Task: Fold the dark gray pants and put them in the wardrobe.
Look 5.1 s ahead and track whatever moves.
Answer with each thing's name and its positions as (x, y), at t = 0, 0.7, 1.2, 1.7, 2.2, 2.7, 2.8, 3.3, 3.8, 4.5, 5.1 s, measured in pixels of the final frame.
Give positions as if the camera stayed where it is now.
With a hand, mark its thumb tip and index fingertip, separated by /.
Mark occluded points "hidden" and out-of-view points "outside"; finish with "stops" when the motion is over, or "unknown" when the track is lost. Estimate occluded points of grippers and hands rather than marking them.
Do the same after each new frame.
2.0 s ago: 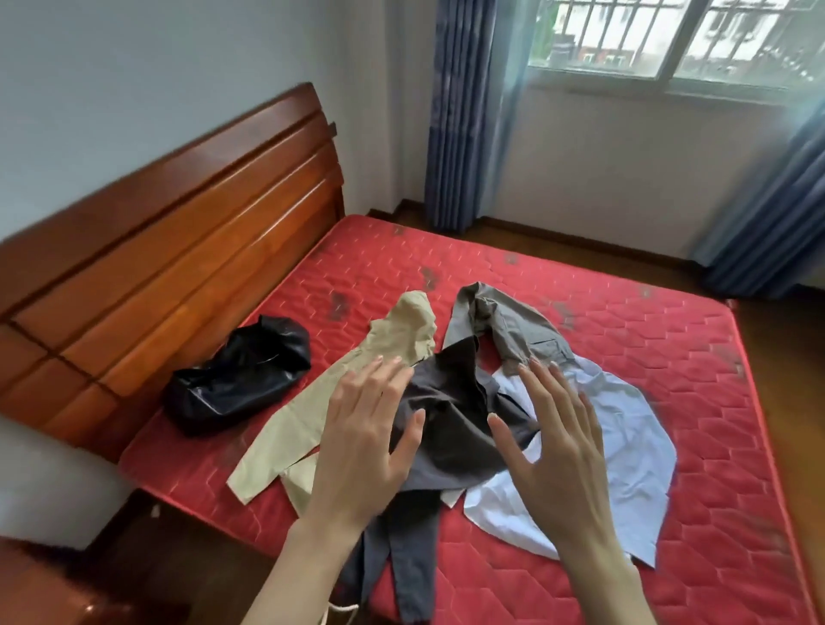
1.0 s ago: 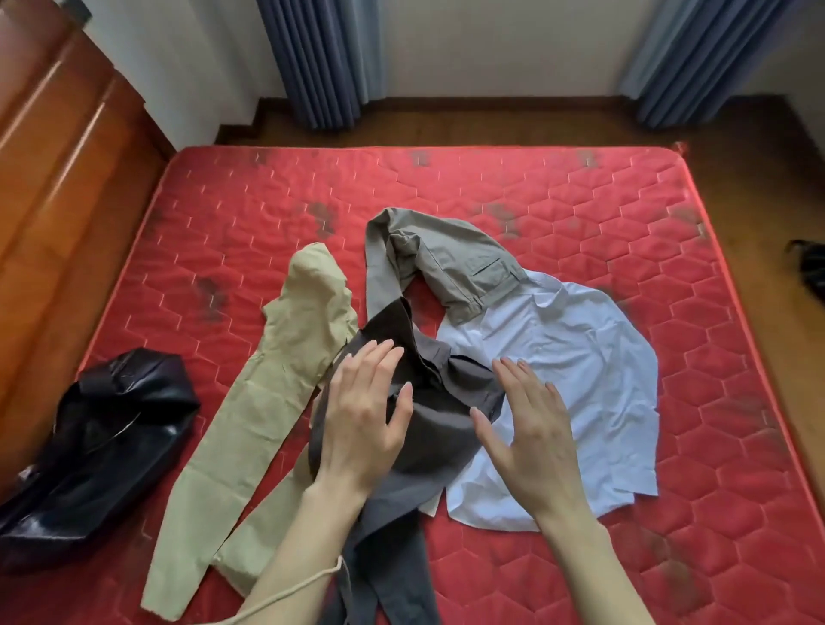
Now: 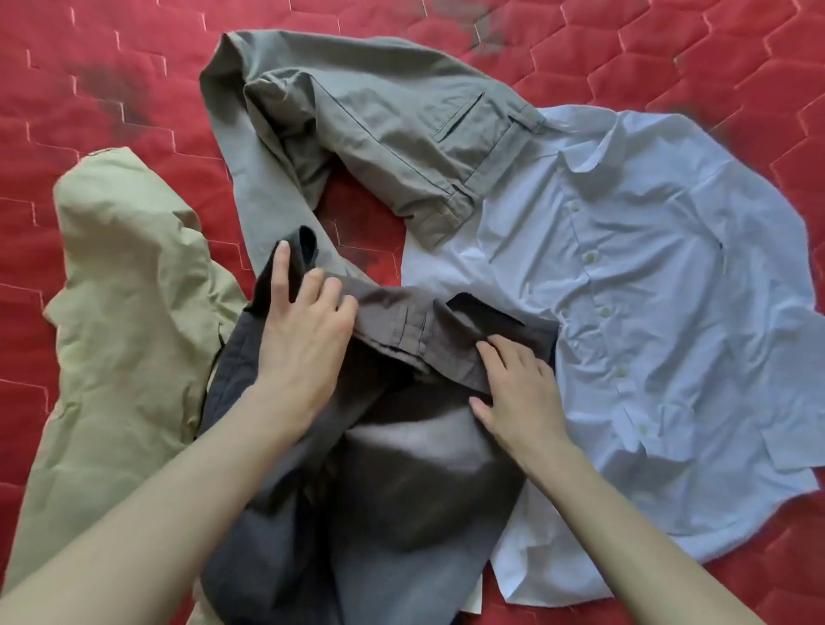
dark gray pants: (387, 470) outside hidden hidden hidden hidden hidden hidden hidden hidden hidden
left hand: (308, 333)/(323, 317) (267, 574)/(242, 545) unknown
right hand: (471, 392)/(481, 337) (739, 533)/(732, 514) unknown

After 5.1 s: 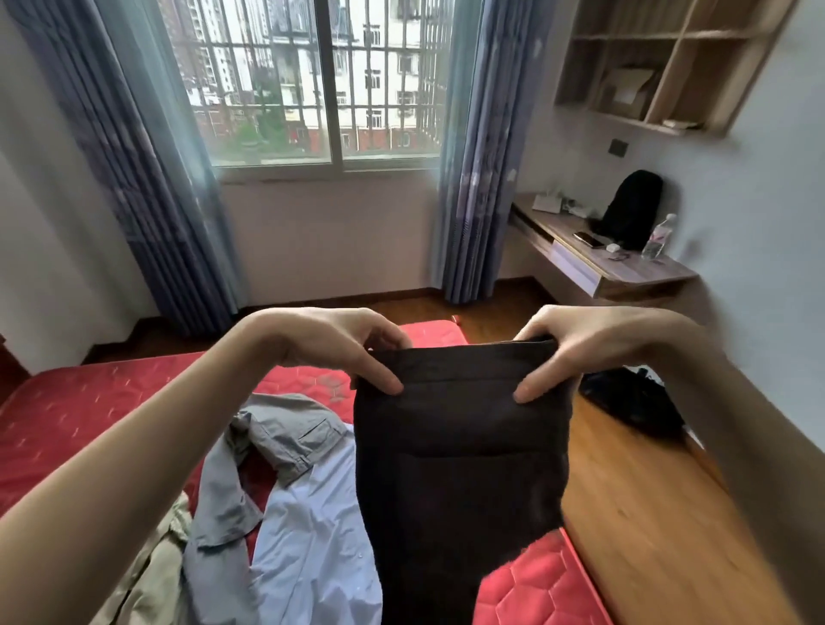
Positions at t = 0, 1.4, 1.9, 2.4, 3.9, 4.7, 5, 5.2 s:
dark gray pants: (458, 490) (444, 406) (447, 518) (450, 559) (453, 583) (454, 582) (453, 575) (453, 570)
left hand: (398, 388)/(406, 380) (407, 428)/(411, 426) outside outside outside outside outside (420, 623)/outside
right hand: (519, 397)/(503, 380) (498, 444)/(489, 432) outside outside outside outside outside outside

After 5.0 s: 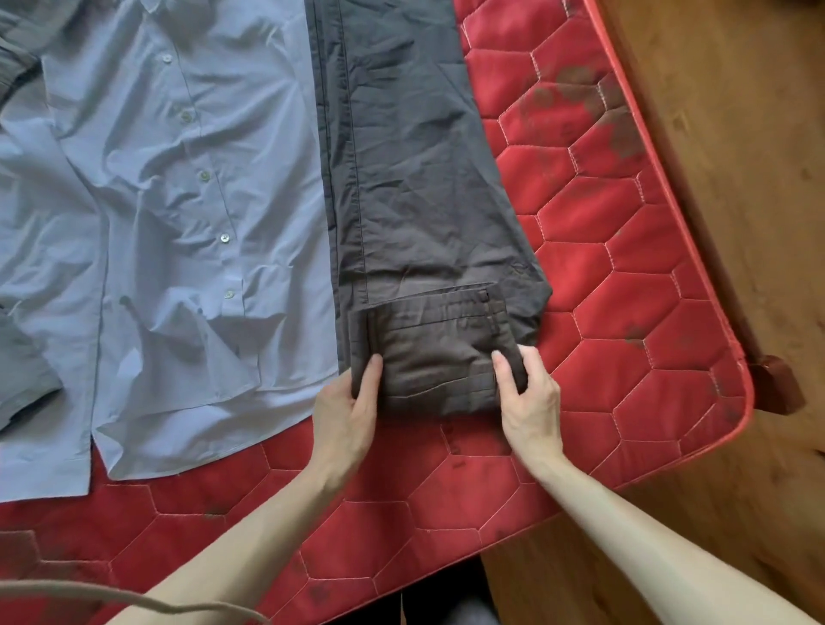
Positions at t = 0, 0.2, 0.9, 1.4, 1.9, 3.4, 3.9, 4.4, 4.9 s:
dark gray pants: (425, 245) (425, 237) (427, 223) (430, 229) (423, 209) (431, 255) (432, 239) (430, 241) (430, 261)
left hand: (376, 359)/(375, 399) (366, 333)/(364, 373) (355, 314)/(346, 319) (436, 387)/(424, 314) (395, 384)/(420, 323) (366, 314)/(361, 298) (403, 392)/(427, 328) (386, 395)/(424, 332) (398, 403)/(438, 354)
right hand: (497, 355)/(504, 361) (509, 325)/(508, 335) (512, 300)/(521, 293) (447, 341)/(464, 290) (508, 388)/(475, 325) (525, 278)/(528, 294) (470, 354)/(483, 300) (491, 411)/(476, 326) (531, 409)/(510, 359)

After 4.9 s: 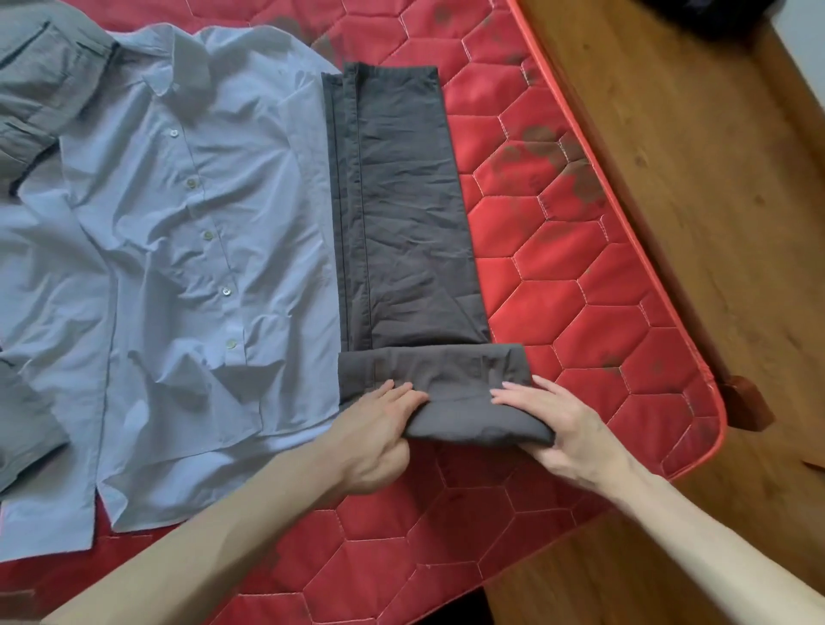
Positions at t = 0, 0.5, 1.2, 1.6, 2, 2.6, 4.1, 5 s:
dark gray pants: (419, 303) (423, 359) (418, 344) (416, 344) (414, 357) (426, 342) (373, 319) hidden
left hand: (394, 441)/(429, 391) (374, 371)/(370, 373) (369, 386)/(361, 340) (367, 439)/(390, 407) (361, 429)/(380, 399) (358, 305)/(355, 306) (271, 280)/(274, 273) unknown
right hand: (520, 439)/(497, 393) (516, 373)/(515, 370) (458, 407)/(486, 331) (473, 466)/(444, 391) (498, 414)/(493, 390) (480, 293)/(494, 277) (437, 242)/(442, 242) unknown

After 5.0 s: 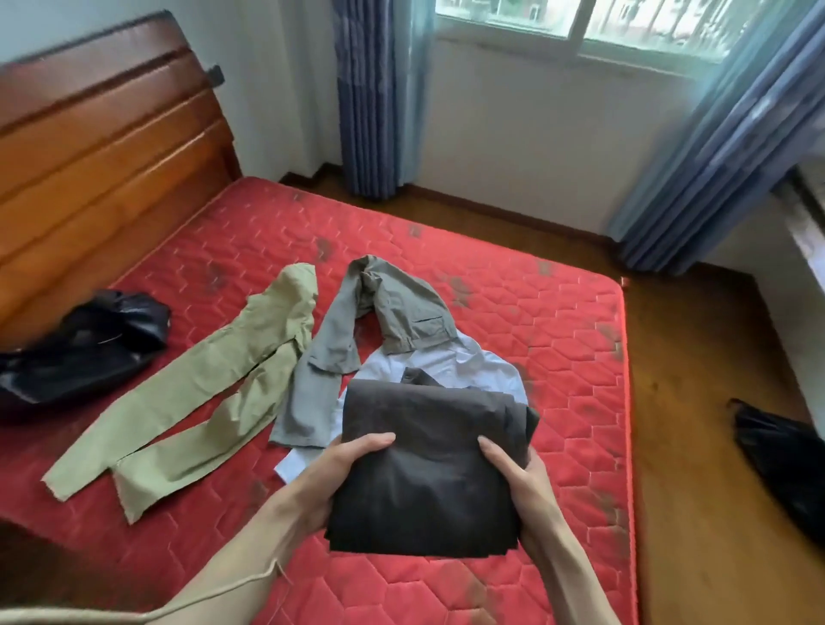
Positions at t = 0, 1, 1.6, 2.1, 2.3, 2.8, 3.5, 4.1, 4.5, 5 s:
dark gray pants: (428, 466) outside outside outside outside hidden hidden hidden hidden hidden
left hand: (400, 445)/(407, 448) outside outside unknown
right hand: (473, 445)/(473, 431) outside outside outside unknown

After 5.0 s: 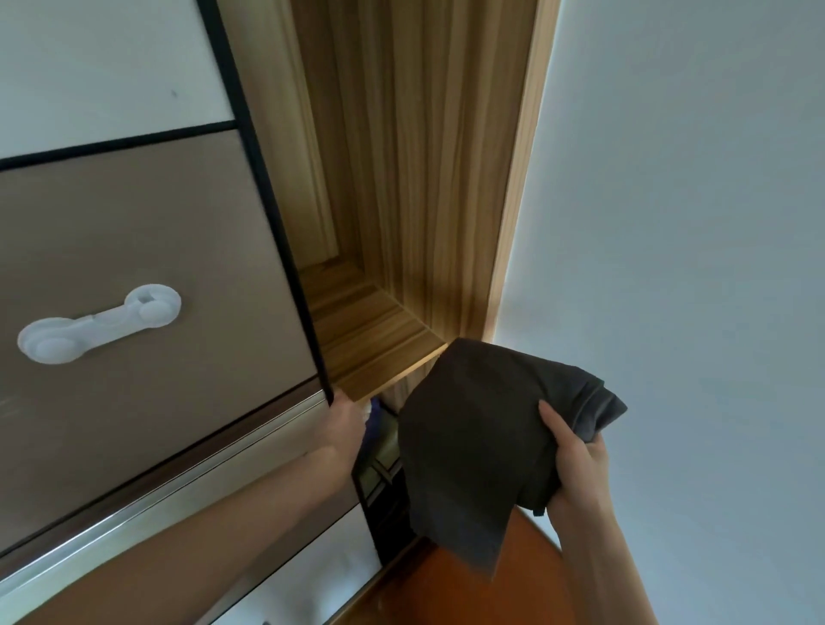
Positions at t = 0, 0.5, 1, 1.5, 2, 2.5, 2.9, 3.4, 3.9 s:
dark gray pants: (490, 438) (450, 434) (400, 425) (386, 434) (363, 410) (323, 414) (297, 424) (250, 449) (216, 466)
wardrobe sliding door: (155, 374) (46, 429) outside stops
left hand: (339, 424)/(341, 406) (319, 462)/(309, 463) (337, 429)/(377, 432) (337, 427)/(358, 421) (315, 409)/(332, 405) (269, 403)/(271, 393) (232, 417)/(232, 405) (180, 441)/(176, 426) (145, 464)/(141, 447)
right hand: (537, 402)/(554, 402) (488, 390)/(510, 390) (435, 396)/(447, 389) (420, 410)/(424, 419) (397, 403)/(399, 399) (353, 394)/(355, 383) (324, 396)/(333, 387) (284, 421)/(298, 410) (254, 439)/(272, 425)

